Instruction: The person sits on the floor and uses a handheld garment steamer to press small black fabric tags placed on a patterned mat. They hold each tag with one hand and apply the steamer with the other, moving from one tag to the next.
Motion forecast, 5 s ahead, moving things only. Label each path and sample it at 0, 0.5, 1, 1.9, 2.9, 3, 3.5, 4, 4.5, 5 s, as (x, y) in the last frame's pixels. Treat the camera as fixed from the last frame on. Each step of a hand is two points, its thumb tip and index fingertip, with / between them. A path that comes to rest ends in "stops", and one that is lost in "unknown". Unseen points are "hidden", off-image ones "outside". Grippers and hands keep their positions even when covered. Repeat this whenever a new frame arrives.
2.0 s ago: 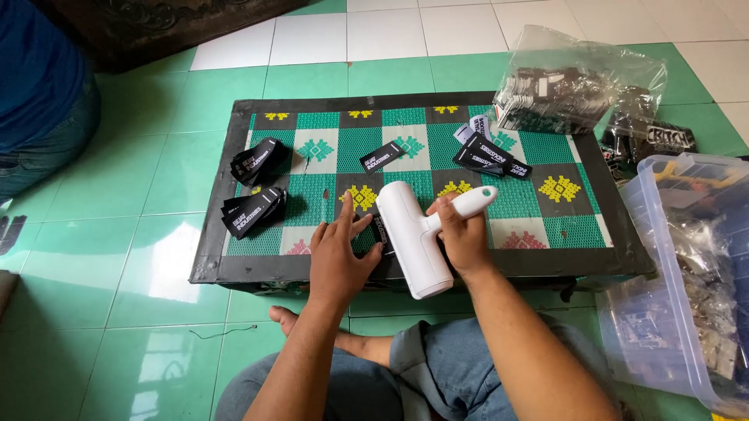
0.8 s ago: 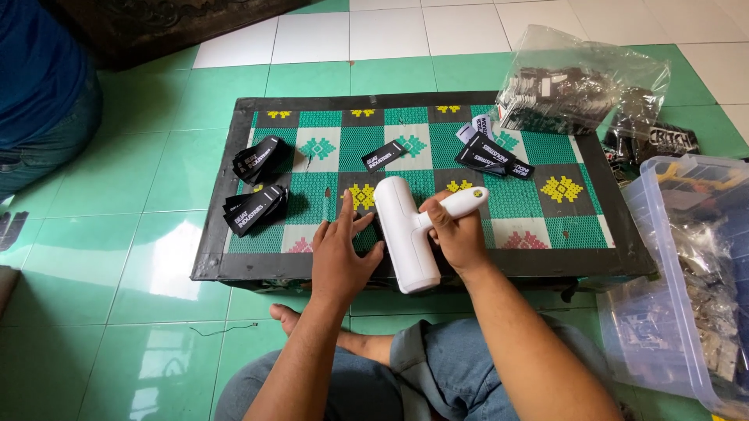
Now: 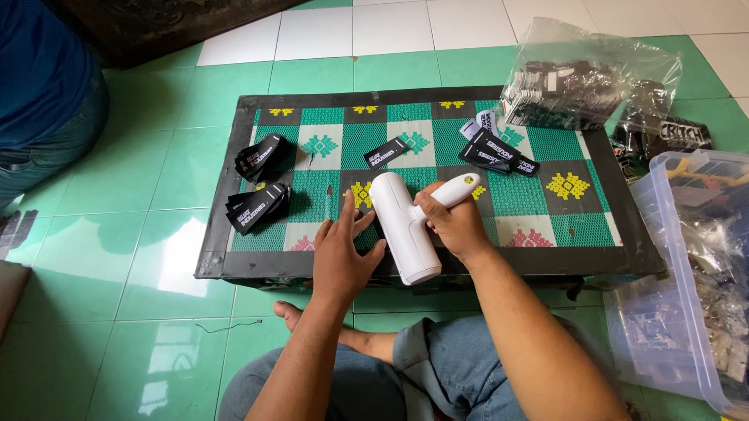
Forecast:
white T-shaped handheld roller: (413, 220) (442, 201) (437, 204) (436, 203) (438, 206) (436, 206) (440, 203) stops
black fabric tag with white lettering: hidden (388, 232) (392, 231) (351, 230) (264, 208) (266, 205) (258, 208) stops
black fabric tag with white lettering: (386, 153) (386, 153) (386, 153) (386, 153) (386, 153) (386, 153) (386, 153) (377, 183) (393, 244) (391, 227)
left hand: (383, 244)/(349, 191) (380, 247)/(352, 193) (384, 224)/(380, 191) (334, 224)/(335, 220) (276, 235)/(254, 185) (267, 227)/(257, 189) (358, 192)/(352, 166) (383, 222)/(376, 200) (382, 252)/(373, 248) (376, 244)/(371, 231)
right hand: (419, 191)/(420, 203) (483, 172)/(460, 187) (468, 169)/(451, 185) (463, 166)/(447, 183) (463, 168)/(447, 186) (464, 169)/(446, 186) (472, 167)/(449, 185) (475, 165)/(450, 183) (481, 167)/(453, 183) (484, 166)/(456, 182)

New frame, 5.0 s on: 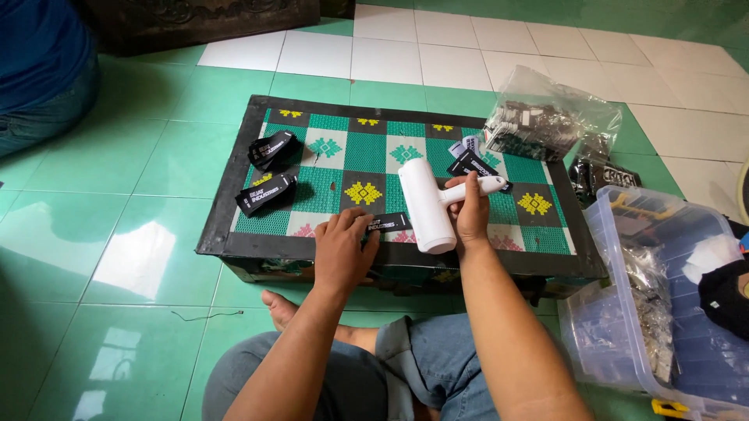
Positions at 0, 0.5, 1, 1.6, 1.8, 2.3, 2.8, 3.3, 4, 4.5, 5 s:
white T-shaped handheld roller: (435, 202) (434, 204) (430, 218) (420, 221) (415, 224) (415, 224) (416, 224) (419, 219) (416, 226) (420, 222) (416, 229)
black fabric tag with white lettering: (386, 222) (386, 219) (384, 212) (381, 212) (377, 214) (383, 219) (377, 220) (384, 216) (382, 214) (370, 207) (378, 211)
left hand: (376, 232)/(373, 220) (380, 238)/(377, 223) (379, 236)/(375, 218) (379, 232)/(379, 218) (377, 232)/(378, 220) (376, 235)/(383, 229) (363, 225)/(362, 227) (378, 233)/(381, 218) (380, 229)/(378, 222) (359, 223)/(356, 215) (371, 229)/(373, 217)
right hand: (473, 174)/(447, 186) (472, 174)/(446, 188) (473, 195)/(447, 205) (452, 199)/(437, 209) (441, 200)/(425, 211) (428, 200)/(421, 213) (428, 201)/(421, 213) (445, 196)/(432, 208) (428, 202)/(423, 213) (443, 199)/(432, 210) (429, 204)/(422, 215)

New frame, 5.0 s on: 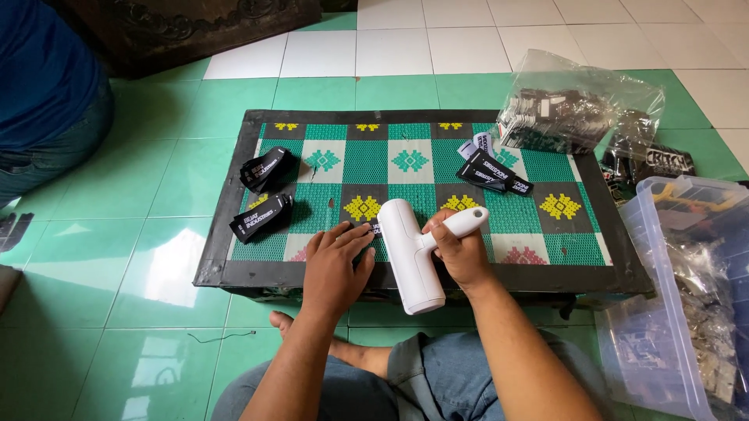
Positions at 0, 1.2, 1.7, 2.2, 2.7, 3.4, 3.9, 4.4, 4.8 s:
black fabric tag with white lettering: (376, 230) (375, 232) (359, 223) (367, 232) (376, 242) (359, 233) (385, 240) stops
left hand: (369, 250)/(372, 236) (374, 254)/(374, 239) (343, 242)/(343, 233) (380, 263)/(389, 250) (363, 249)/(365, 247) (349, 247)/(345, 219) (388, 264)/(383, 217) (389, 264)/(375, 210) (388, 264)/(375, 209)
right hand: (430, 220)/(425, 232) (433, 223)/(425, 234) (432, 221)/(424, 234) (438, 217)/(430, 228) (435, 215)/(429, 226) (453, 209)/(442, 223) (447, 213)/(435, 226) (442, 213)/(431, 225) (433, 215)/(427, 225)

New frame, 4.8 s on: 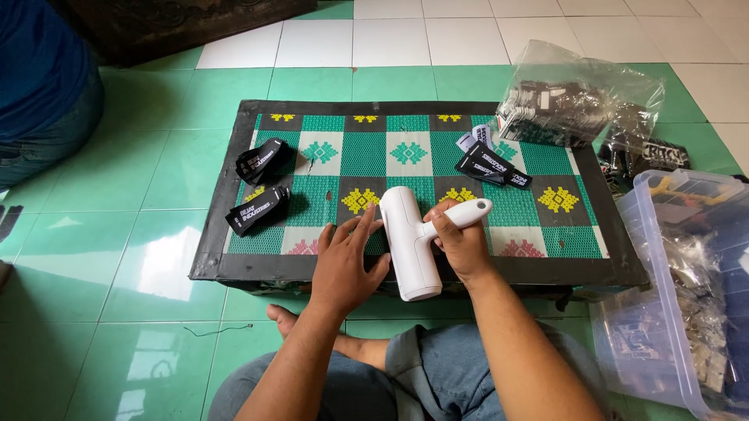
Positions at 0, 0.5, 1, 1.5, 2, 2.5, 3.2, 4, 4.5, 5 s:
right hand: (432, 208)/(425, 218) (441, 213)/(436, 222) (447, 207)/(438, 220) (442, 216)/(435, 227) (443, 213)/(433, 226) (445, 216)/(438, 228) (445, 214)/(440, 228) (448, 212)/(443, 227) (440, 214)/(433, 228) (438, 214)/(430, 226)

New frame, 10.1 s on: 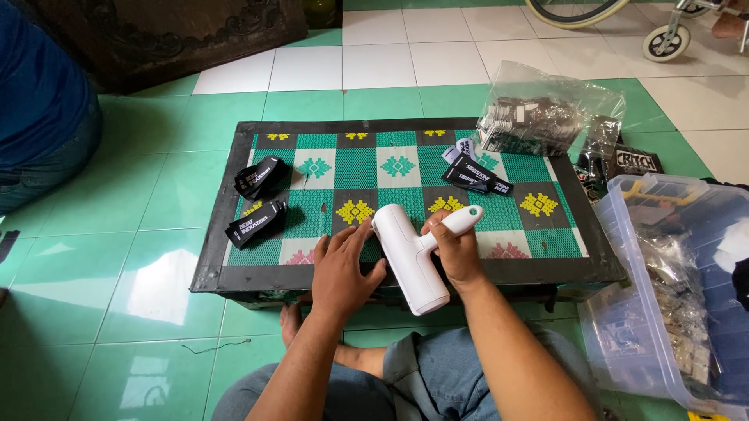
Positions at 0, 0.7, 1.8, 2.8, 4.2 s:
white T-shaped handheld roller: (418, 250) (420, 250) (418, 248) (424, 236) (420, 243)
left hand: (380, 262)/(368, 219) (381, 262)/(369, 219) (381, 262)/(369, 219) (385, 268)/(386, 251) (388, 268)/(385, 249)
right hand: (430, 219)/(424, 232) (432, 219)/(427, 232) (434, 216)/(425, 230) (449, 207)/(437, 221) (443, 210)/(429, 224)

